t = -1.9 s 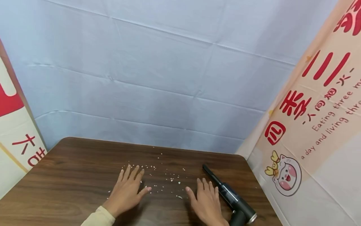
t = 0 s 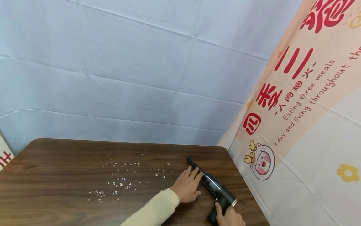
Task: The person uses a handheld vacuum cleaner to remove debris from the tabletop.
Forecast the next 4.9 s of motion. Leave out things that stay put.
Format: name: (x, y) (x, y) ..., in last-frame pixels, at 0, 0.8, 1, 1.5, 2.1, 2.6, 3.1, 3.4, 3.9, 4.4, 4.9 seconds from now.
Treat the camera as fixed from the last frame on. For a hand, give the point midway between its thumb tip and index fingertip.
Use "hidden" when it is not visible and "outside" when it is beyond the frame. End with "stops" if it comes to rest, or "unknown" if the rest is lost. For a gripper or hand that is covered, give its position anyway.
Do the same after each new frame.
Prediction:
black handheld vacuum cleaner: (218, 191) (219, 188) (220, 188) (217, 186) (217, 186) (214, 185) (210, 183) (208, 181) (209, 183) (215, 187) (213, 187)
left hand: (205, 183) (211, 185) (213, 184) (214, 182) (213, 183) (211, 182) (207, 179) (205, 178) (205, 180) (211, 184) (209, 184)
right hand: (225, 210) (227, 207) (226, 208) (217, 199) (219, 196) (217, 194) (213, 192) (210, 190) (211, 192) (218, 197) (215, 197)

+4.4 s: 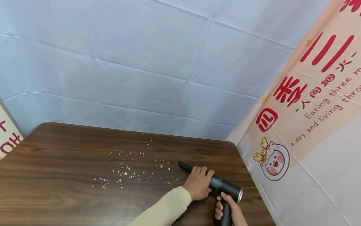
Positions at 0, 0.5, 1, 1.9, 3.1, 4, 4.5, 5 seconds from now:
black handheld vacuum cleaner: (222, 186) (220, 186) (212, 182) (219, 187) (224, 194) (227, 198) (219, 197) (214, 194)
left hand: (217, 181) (215, 181) (208, 179) (214, 184) (217, 191) (220, 194) (214, 194) (207, 192)
right hand: (224, 195) (221, 195) (215, 193) (223, 197) (228, 207) (232, 211) (225, 210) (219, 207)

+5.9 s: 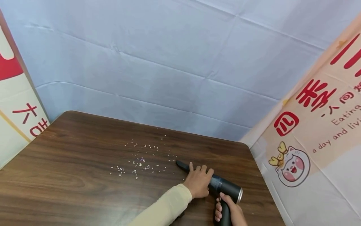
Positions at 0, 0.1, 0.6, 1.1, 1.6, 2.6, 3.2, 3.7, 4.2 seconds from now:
black handheld vacuum cleaner: (221, 185) (220, 185) (220, 183) (216, 179) (212, 176) (213, 178) (223, 186) (224, 188) (225, 189)
left hand: (215, 179) (214, 179) (214, 178) (212, 174) (207, 171) (208, 175) (216, 183) (217, 185) (218, 187)
right hand: (222, 196) (221, 195) (220, 194) (218, 189) (212, 186) (215, 189) (227, 198) (228, 201) (229, 202)

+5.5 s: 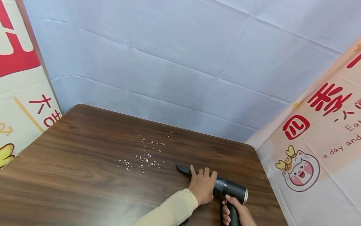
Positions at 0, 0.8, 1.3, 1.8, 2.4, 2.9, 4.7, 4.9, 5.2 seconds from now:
black handheld vacuum cleaner: (225, 186) (216, 182) (210, 179) (213, 181) (211, 182) (205, 179) (193, 175) stops
left hand: (218, 184) (211, 179) (205, 176) (206, 178) (205, 180) (199, 177) (187, 175) stops
right hand: (228, 199) (220, 193) (215, 190) (217, 192) (216, 194) (210, 190) (198, 186) stops

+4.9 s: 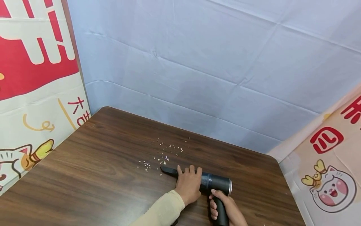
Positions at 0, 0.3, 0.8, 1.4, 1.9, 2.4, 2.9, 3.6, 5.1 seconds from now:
black handheld vacuum cleaner: (209, 181) (210, 183) (211, 185) (204, 180) (200, 178) (196, 177) (194, 177) (191, 177) (194, 180)
left hand: (202, 180) (203, 182) (204, 184) (198, 180) (195, 178) (191, 177) (189, 177) (187, 176) (188, 180)
right hand: (214, 194) (216, 195) (216, 197) (209, 193) (206, 191) (202, 189) (201, 189) (197, 189) (199, 193)

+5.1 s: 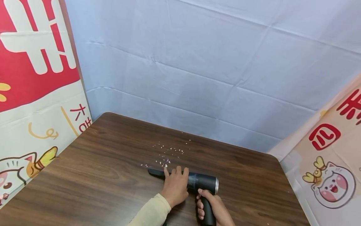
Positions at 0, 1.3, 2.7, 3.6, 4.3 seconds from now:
black handheld vacuum cleaner: (196, 181) (192, 178) (194, 181) (212, 186) (209, 184)
left hand: (190, 181) (188, 177) (189, 180) (207, 186) (204, 181)
right hand: (202, 194) (197, 191) (199, 194) (217, 201) (213, 197)

